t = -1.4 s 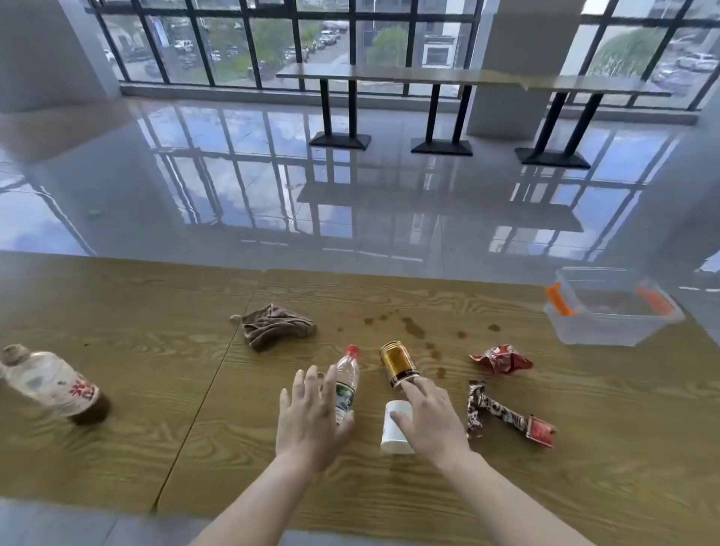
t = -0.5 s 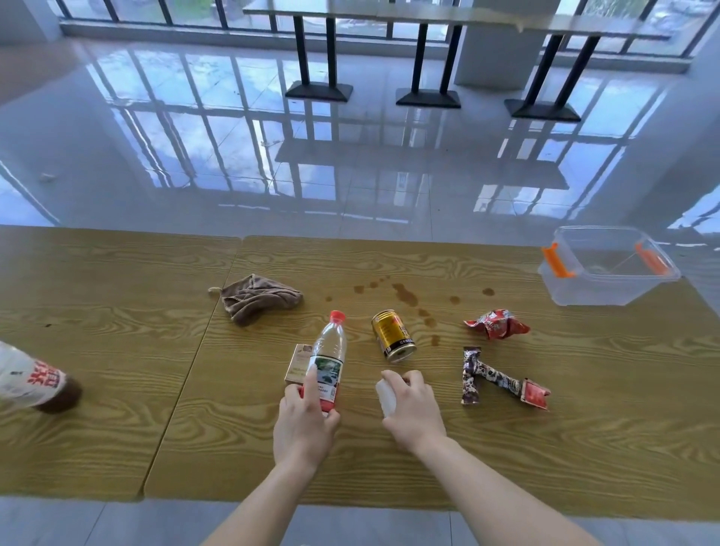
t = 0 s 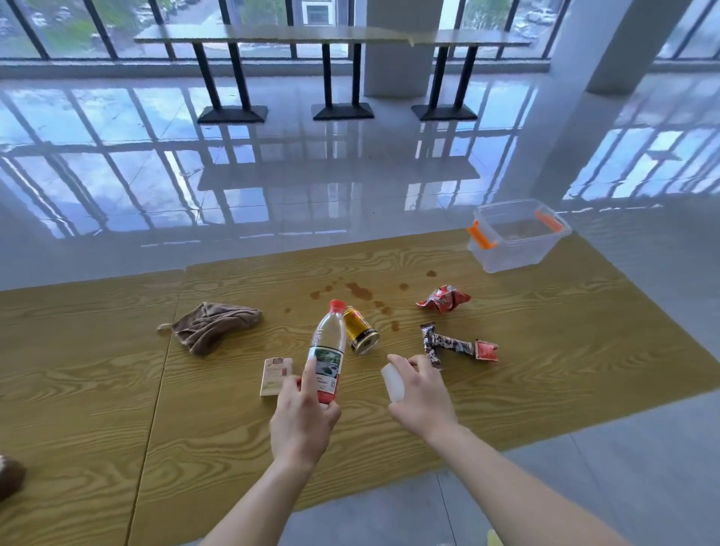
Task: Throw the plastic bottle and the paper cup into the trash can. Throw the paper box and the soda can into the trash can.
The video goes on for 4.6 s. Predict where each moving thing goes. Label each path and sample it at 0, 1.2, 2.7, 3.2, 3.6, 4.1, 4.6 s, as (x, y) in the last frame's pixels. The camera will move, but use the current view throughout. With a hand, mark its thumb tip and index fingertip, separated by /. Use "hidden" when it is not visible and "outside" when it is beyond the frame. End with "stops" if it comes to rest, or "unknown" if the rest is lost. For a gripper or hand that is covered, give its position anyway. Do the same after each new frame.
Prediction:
clear plastic bottle with red cap: (327, 351) outside outside stops
white paper cup: (394, 382) outside outside stops
left hand: (335, 404)/(312, 358) outside outside outside/(610, 536) (638, 543)/(629, 486) (449, 445)/(429, 395) (301, 380)/(283, 350)
right hand: (395, 403)/(392, 354) outside outside outside outside/(689, 511) (511, 432)/(515, 388) (368, 352)/(370, 324)

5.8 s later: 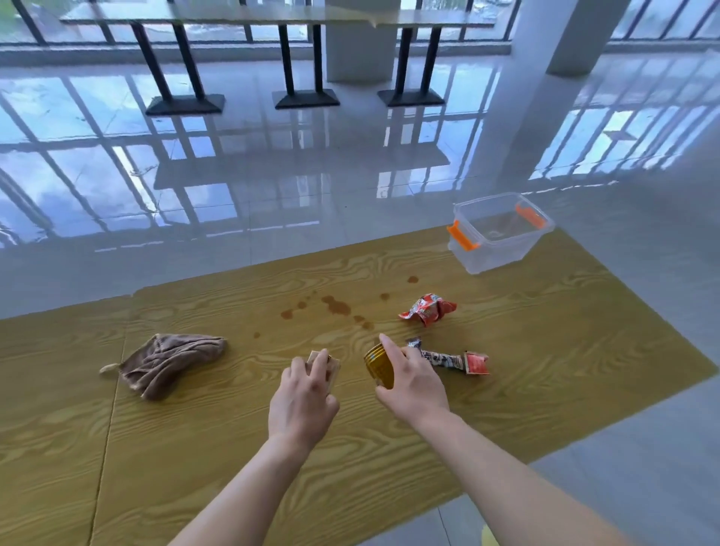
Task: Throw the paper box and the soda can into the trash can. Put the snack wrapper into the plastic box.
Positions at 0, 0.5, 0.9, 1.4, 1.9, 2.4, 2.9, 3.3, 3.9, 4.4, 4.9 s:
small beige paper box: (324, 366) (497, 404) (662, 535) outside outside hidden hidden hidden hidden hidden hidden
gold soda can: (381, 365) (544, 433) outside outside outside outside outside outside hidden hidden hidden
left hand: (329, 397)/(323, 351) (499, 444)/(501, 389) outside/(668, 510) outside outside outside outside/(629, 540) outside/(715, 538) (534, 463)/(522, 407) (434, 397)/(424, 356) (464, 294)/(454, 267)
right hand: (376, 383)/(384, 332) (539, 452)/(571, 402) outside/(719, 543) outside outside outside outside outside (588, 438)/(593, 397) (483, 373)/(485, 345) (516, 274)/(522, 257)

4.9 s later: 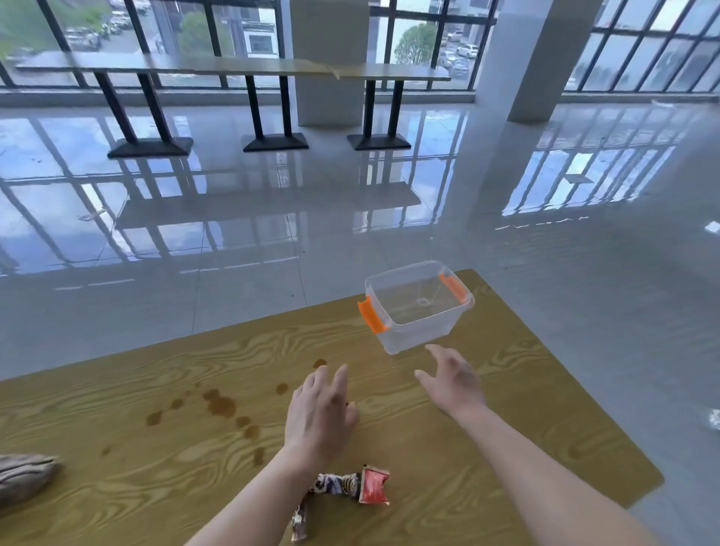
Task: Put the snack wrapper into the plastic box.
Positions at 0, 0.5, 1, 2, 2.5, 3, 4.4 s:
clear plastic box with orange latches: (415, 306) (407, 308) (400, 307) (161, 484) (151, 545) (157, 537) (157, 537)
dark patterned snack bar wrapper: (336, 484) (336, 484) (336, 484) (336, 484) (336, 484) (318, 477) outside
left hand: (350, 402)/(343, 364) (392, 306)/(376, 295) (380, 312)/(370, 292) outside outside outside outside
right hand: (418, 370)/(429, 346) (447, 295)/(457, 278) (452, 278)/(451, 281) (231, 424)/(234, 423) (215, 501)/(203, 477) (314, 479)/(305, 453) (153, 527)/(148, 511)

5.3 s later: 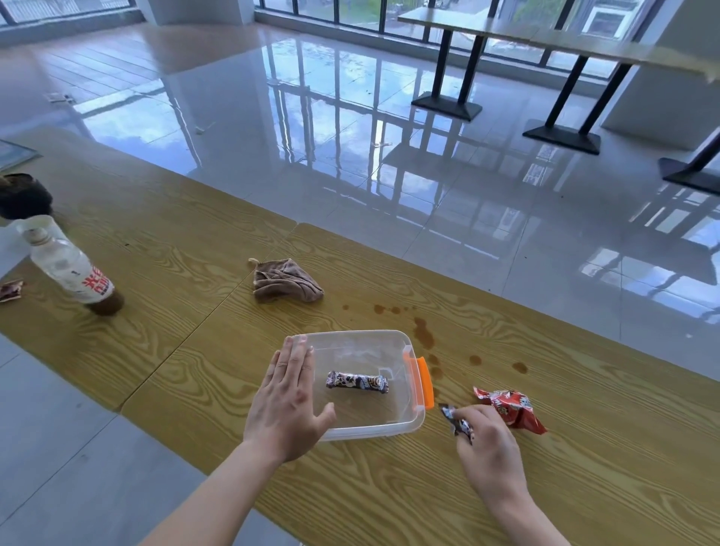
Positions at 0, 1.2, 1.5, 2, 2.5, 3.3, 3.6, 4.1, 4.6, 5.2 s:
dark patterned snack bar wrapper: (457, 421) (378, 406) stops
small square red snack packet: (519, 506) (519, 506) (519, 506) (503, 471) (367, 375) (348, 395) (348, 395) (348, 395) (348, 395) hidden
crumpled red snack bag: (511, 409) (511, 409) (511, 409) (511, 409) (511, 409) (501, 404) (500, 405) (496, 383) (356, 355) (327, 396)
left hand: (332, 401)/(307, 343) (294, 372)/(267, 343) (258, 389)/(245, 365) (281, 411)/(257, 376) (257, 388)/(239, 364) stops
right hand: (468, 438)/(454, 414) (466, 427)/(459, 409) (489, 494)/(498, 449) (491, 482)/(491, 459) (360, 385)/(349, 365) (501, 409)/(497, 374) (498, 423)/(489, 388) (486, 405)/(483, 379) (346, 383)/(333, 351) (341, 381)/(334, 360)

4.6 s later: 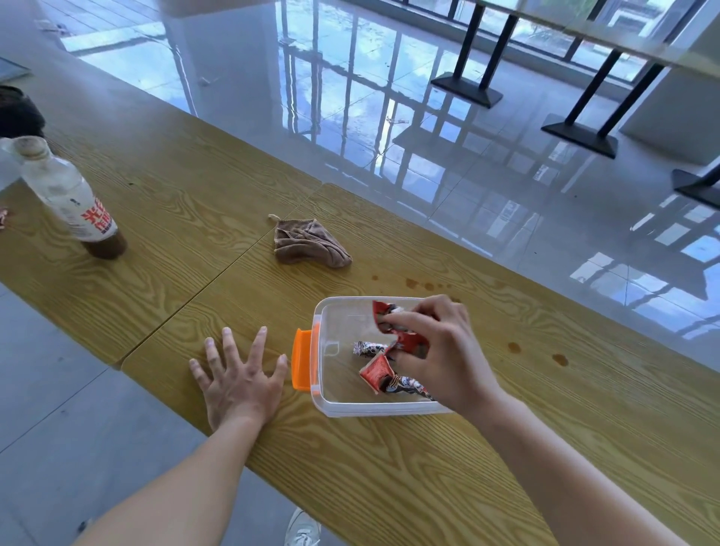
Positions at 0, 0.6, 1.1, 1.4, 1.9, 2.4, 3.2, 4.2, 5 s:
clear plastic box with orange latches: (377, 356) (377, 356) (381, 358) (378, 360) (390, 351) (469, 364) (661, 398) outside outside
crumpled red snack bag: (399, 326) (719, 395) stops
left hand: (279, 355)/(259, 328) (281, 354)/(260, 327) (309, 321)/(295, 310) (338, 350)/(318, 324) (349, 332)/(345, 308) (430, 329)/(428, 300) (659, 357)/(667, 341) outside/(715, 336) outside
right hand: (397, 355)/(385, 318) (387, 353)/(380, 329) (449, 358)/(470, 326) (448, 359)/(459, 342) (466, 352)/(479, 323) (559, 384)/(590, 348) outside outside outside

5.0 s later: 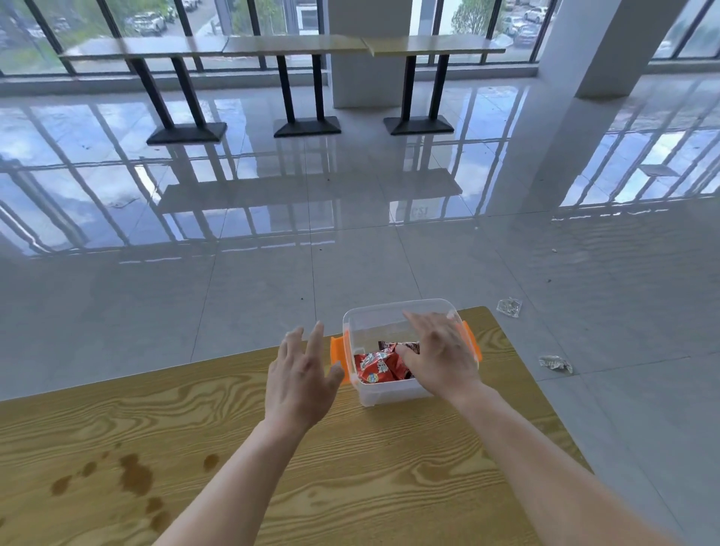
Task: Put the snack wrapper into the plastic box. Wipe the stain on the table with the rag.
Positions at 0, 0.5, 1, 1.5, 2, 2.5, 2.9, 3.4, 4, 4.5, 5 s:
brown cloth rag: outside outside outside outside outside outside outside outside outside outside (262, 512)
left hand: (338, 359)/(315, 320) (218, 436)/(188, 385) outside outside outside outside outside outside outside stops
right hand: (398, 343)/(408, 307) (274, 410)/(278, 361) (41, 538)/(57, 464) outside outside outside outside outside outside outside outside/(206, 507)

